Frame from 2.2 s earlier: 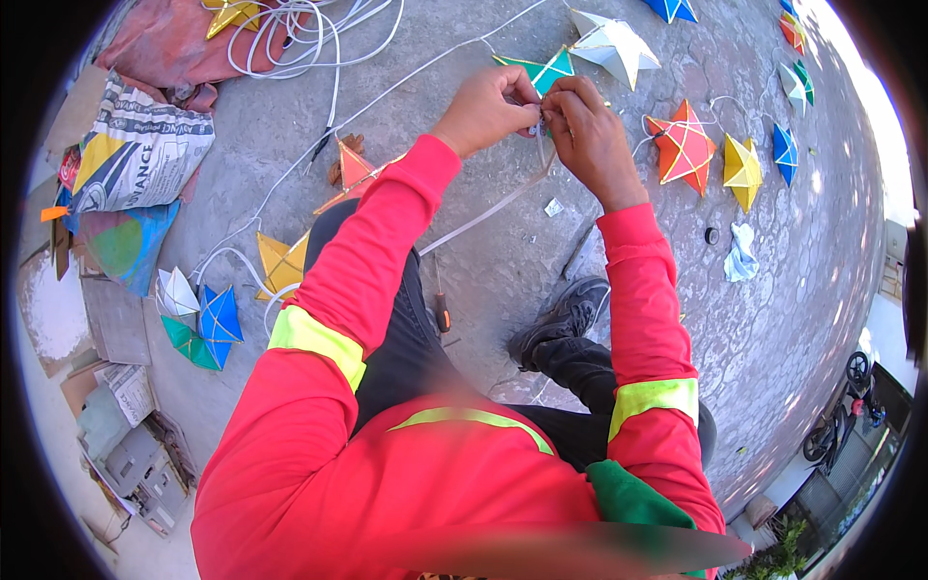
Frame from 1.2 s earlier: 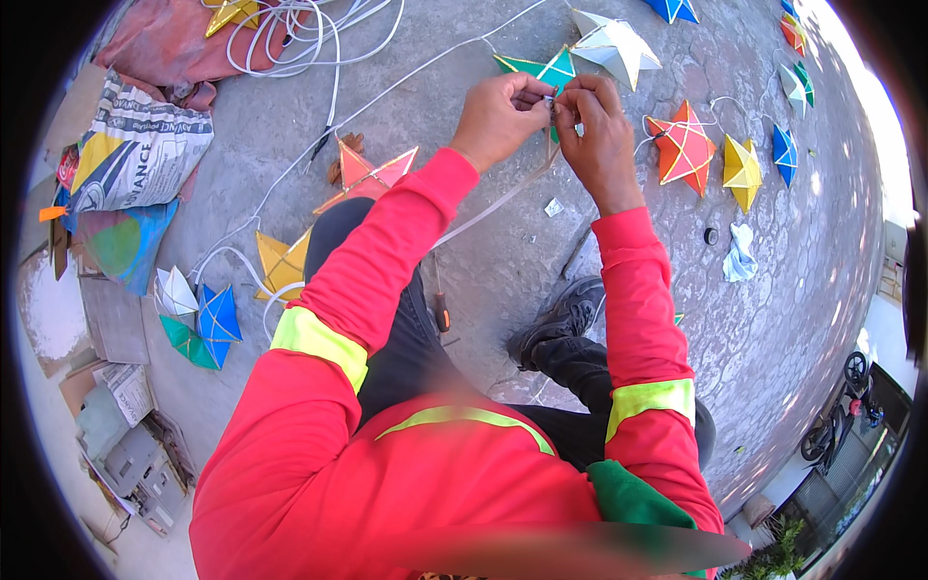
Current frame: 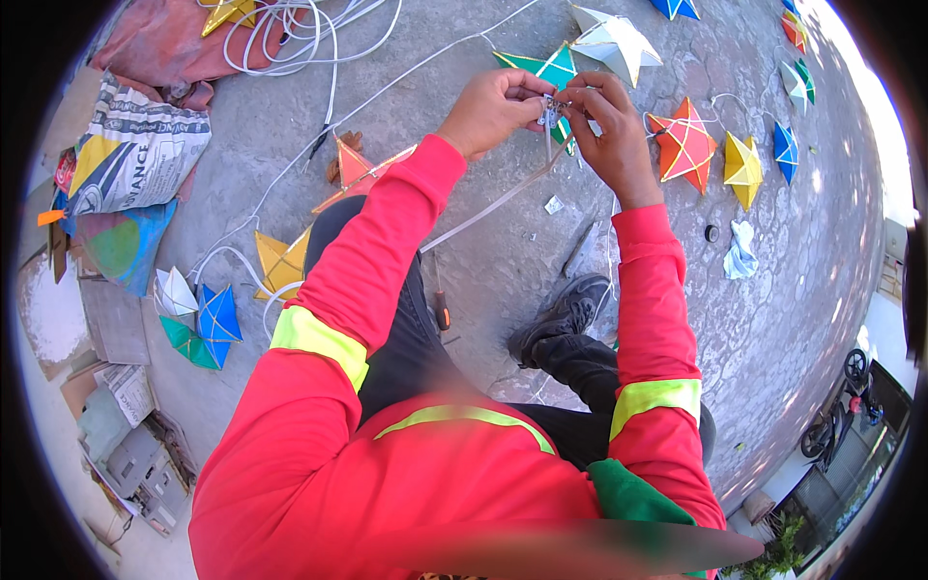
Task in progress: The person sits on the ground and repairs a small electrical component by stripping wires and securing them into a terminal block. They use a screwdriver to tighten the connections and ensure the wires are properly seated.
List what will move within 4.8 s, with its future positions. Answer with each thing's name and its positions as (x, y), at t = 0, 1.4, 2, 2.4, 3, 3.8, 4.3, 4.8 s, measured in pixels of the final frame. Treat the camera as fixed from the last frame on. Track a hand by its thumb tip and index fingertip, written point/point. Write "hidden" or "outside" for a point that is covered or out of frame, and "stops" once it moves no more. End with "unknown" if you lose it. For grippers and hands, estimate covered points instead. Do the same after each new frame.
small white electrical plug with terminals: (551, 110) (554, 107) (561, 94) (541, 97) (548, 108) (549, 122) (552, 116) (548, 102)
left hand: (546, 101)/(552, 92) (548, 112)/(549, 102) (554, 101)/(559, 86) (541, 96)/(544, 84) (547, 107)/(547, 96) (551, 120)/(549, 114) (554, 125)/(550, 120) (545, 112)/(547, 97)
right hand: (569, 108)/(565, 98) (563, 113)/(565, 105) (565, 96)/(570, 96) (572, 90)/(575, 86) (576, 112)/(573, 96) (576, 127)/(563, 118) (565, 124)/(568, 120) (564, 100)/(574, 91)

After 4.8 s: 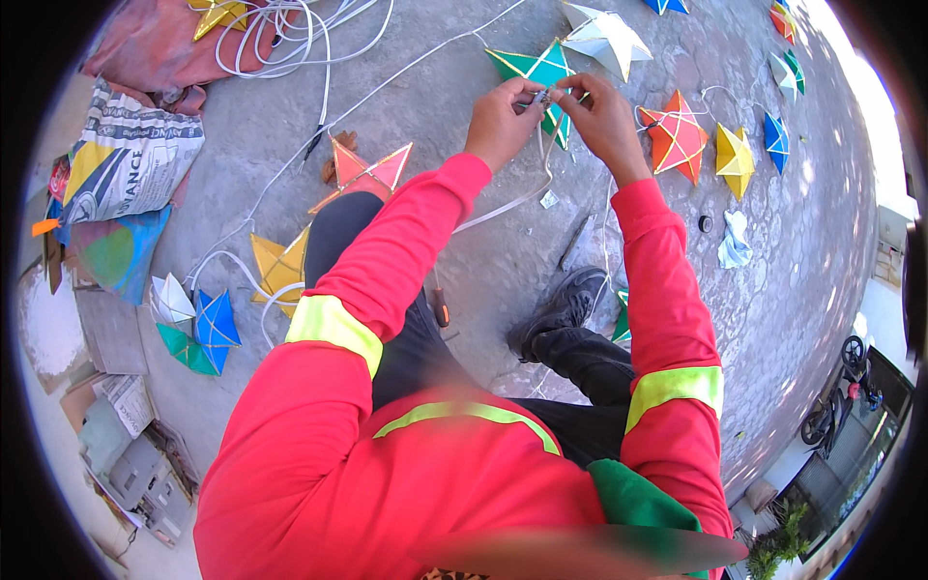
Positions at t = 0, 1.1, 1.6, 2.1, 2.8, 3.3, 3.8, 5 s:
small white electrical plug with terminals: (542, 97) (550, 111) (547, 116) (552, 124) (532, 90) (541, 109) (542, 110) (552, 104)
left hand: (540, 107)/(541, 92) (553, 112)/(551, 101) (549, 119)/(545, 111) (553, 124)/(549, 120) (531, 100)/(528, 84) (540, 108)/(536, 98) (543, 114)/(537, 104) (545, 106)/(548, 93)
right hand: (558, 94)/(568, 86) (563, 113)/(563, 104) (573, 126)/(558, 112) (573, 127)/(565, 118) (562, 91)/(562, 84) (557, 111)/(554, 101) stops

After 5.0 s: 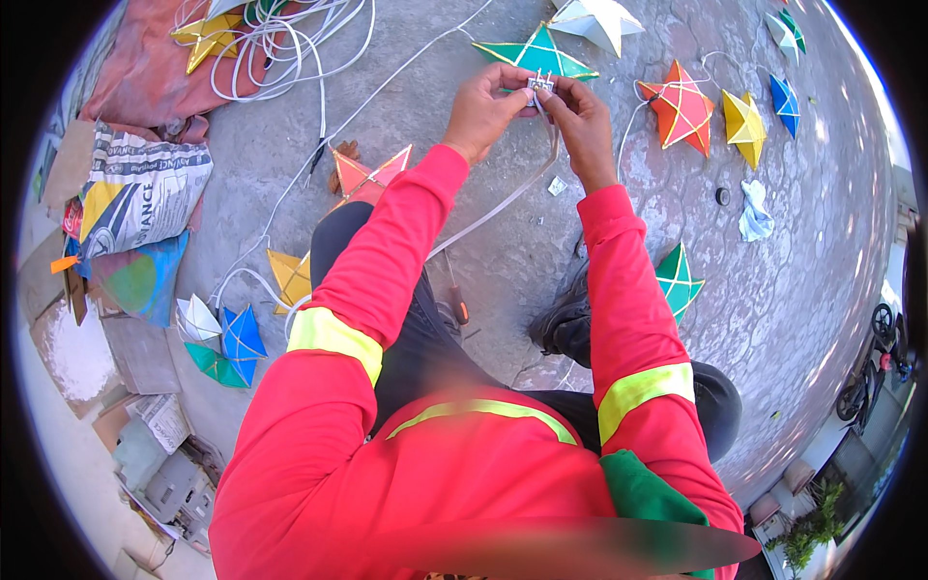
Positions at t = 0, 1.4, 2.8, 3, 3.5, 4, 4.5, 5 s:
right hand: (543, 94)/(545, 82) (548, 93)/(548, 84) (549, 95)/(548, 84) (547, 89)/(544, 80) (570, 73)/(571, 63) (557, 86)/(541, 76) (550, 87)/(550, 80) (554, 78)/(557, 69)

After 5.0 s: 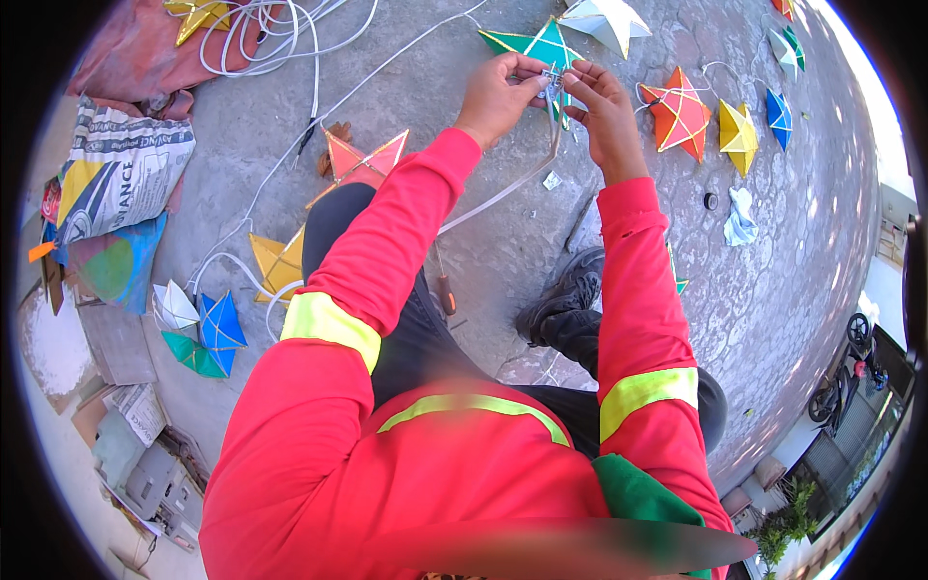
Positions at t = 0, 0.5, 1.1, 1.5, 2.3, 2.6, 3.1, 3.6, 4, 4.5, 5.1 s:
small white electrical plug with terminals: (554, 78) (554, 80) (556, 85) (546, 82) (508, 65) (510, 60) (513, 58) (511, 51) stops
black and orange screwdriver: (445, 287) (445, 287) (445, 287) (445, 287) (488, 250) (586, 174) (569, 124) (560, 117) (548, 109) (516, 83) (535, 82)
left hand: (545, 80)/(545, 71) (548, 79)/(548, 71) (549, 85)/(552, 78) (538, 85)/(540, 77) (501, 64)/(493, 51) (504, 60)/(494, 45) (505, 60)/(500, 48) (502, 58)/(500, 46) (499, 56)/(498, 45) stops
right hand: (569, 76)/(571, 67) (563, 81)/(560, 70) (560, 82)/(561, 69) (546, 78)/(548, 68) (477, 267)/(478, 257) (574, 174)/(596, 149) (567, 125)/(561, 109) (569, 119)/(564, 102) (575, 117)/(562, 91) (573, 100)/(547, 76) (569, 90)/(575, 80)

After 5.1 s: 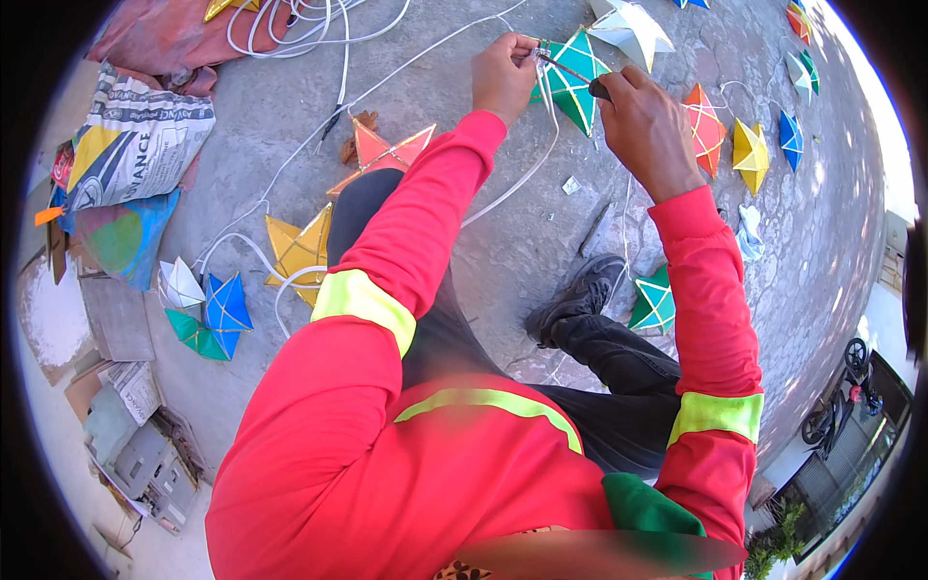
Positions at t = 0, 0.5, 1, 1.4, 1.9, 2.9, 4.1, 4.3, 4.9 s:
black and orange screwdriver: (593, 87) (603, 85) (602, 87) (601, 82) (600, 75) (605, 85) (610, 82) (608, 80) (613, 87)
right hand: (604, 98)/(609, 90) (616, 93)/(622, 85) (618, 94)/(620, 85) (613, 88)/(618, 86) (613, 82)/(623, 75) (624, 101)/(633, 95) (621, 98)/(630, 82) (612, 88)/(627, 83) (617, 103)/(618, 86)

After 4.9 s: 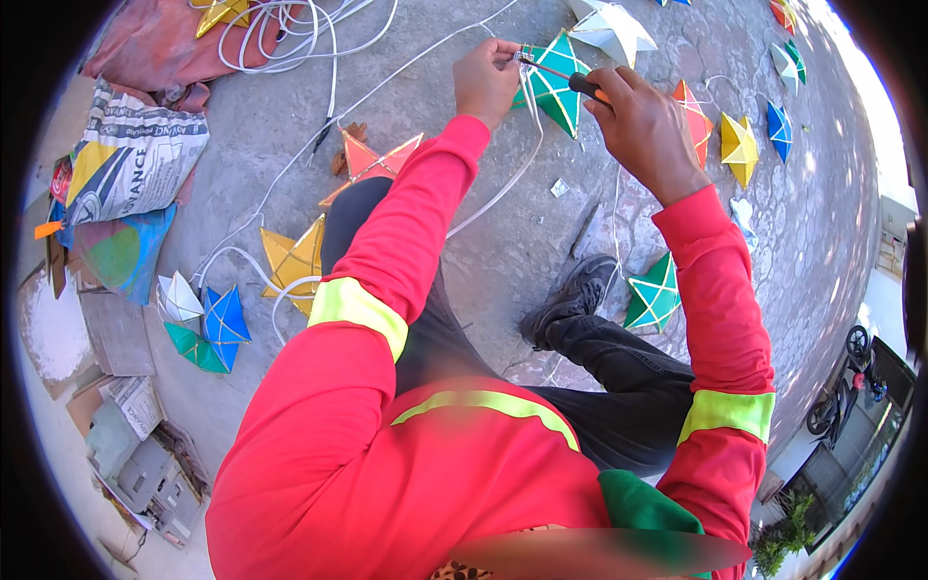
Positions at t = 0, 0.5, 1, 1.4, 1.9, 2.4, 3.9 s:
small white electrical plug with terminals: (523, 59) (526, 61) (524, 60) (546, 65) (563, 82) (564, 92) (571, 90)
flat white electrical cable: (510, 184) (511, 184) (509, 185) (516, 187) (520, 201) stops
black and orange screwdriver: (577, 83) (578, 86) (579, 83) (620, 48) (580, 72) stops
left hand: (514, 61)/(517, 51) (531, 69)/(522, 52) (530, 67)/(521, 51) (534, 66)/(537, 48) (551, 75)/(556, 69) (556, 83)/(557, 80) (565, 95)/(569, 82)
right hand: (595, 102)/(595, 85) (595, 96)/(600, 83) (596, 96)/(598, 78) (616, 68)/(607, 55) (561, 89)/(563, 84) (558, 99)/(560, 90) (568, 98)/(565, 94)

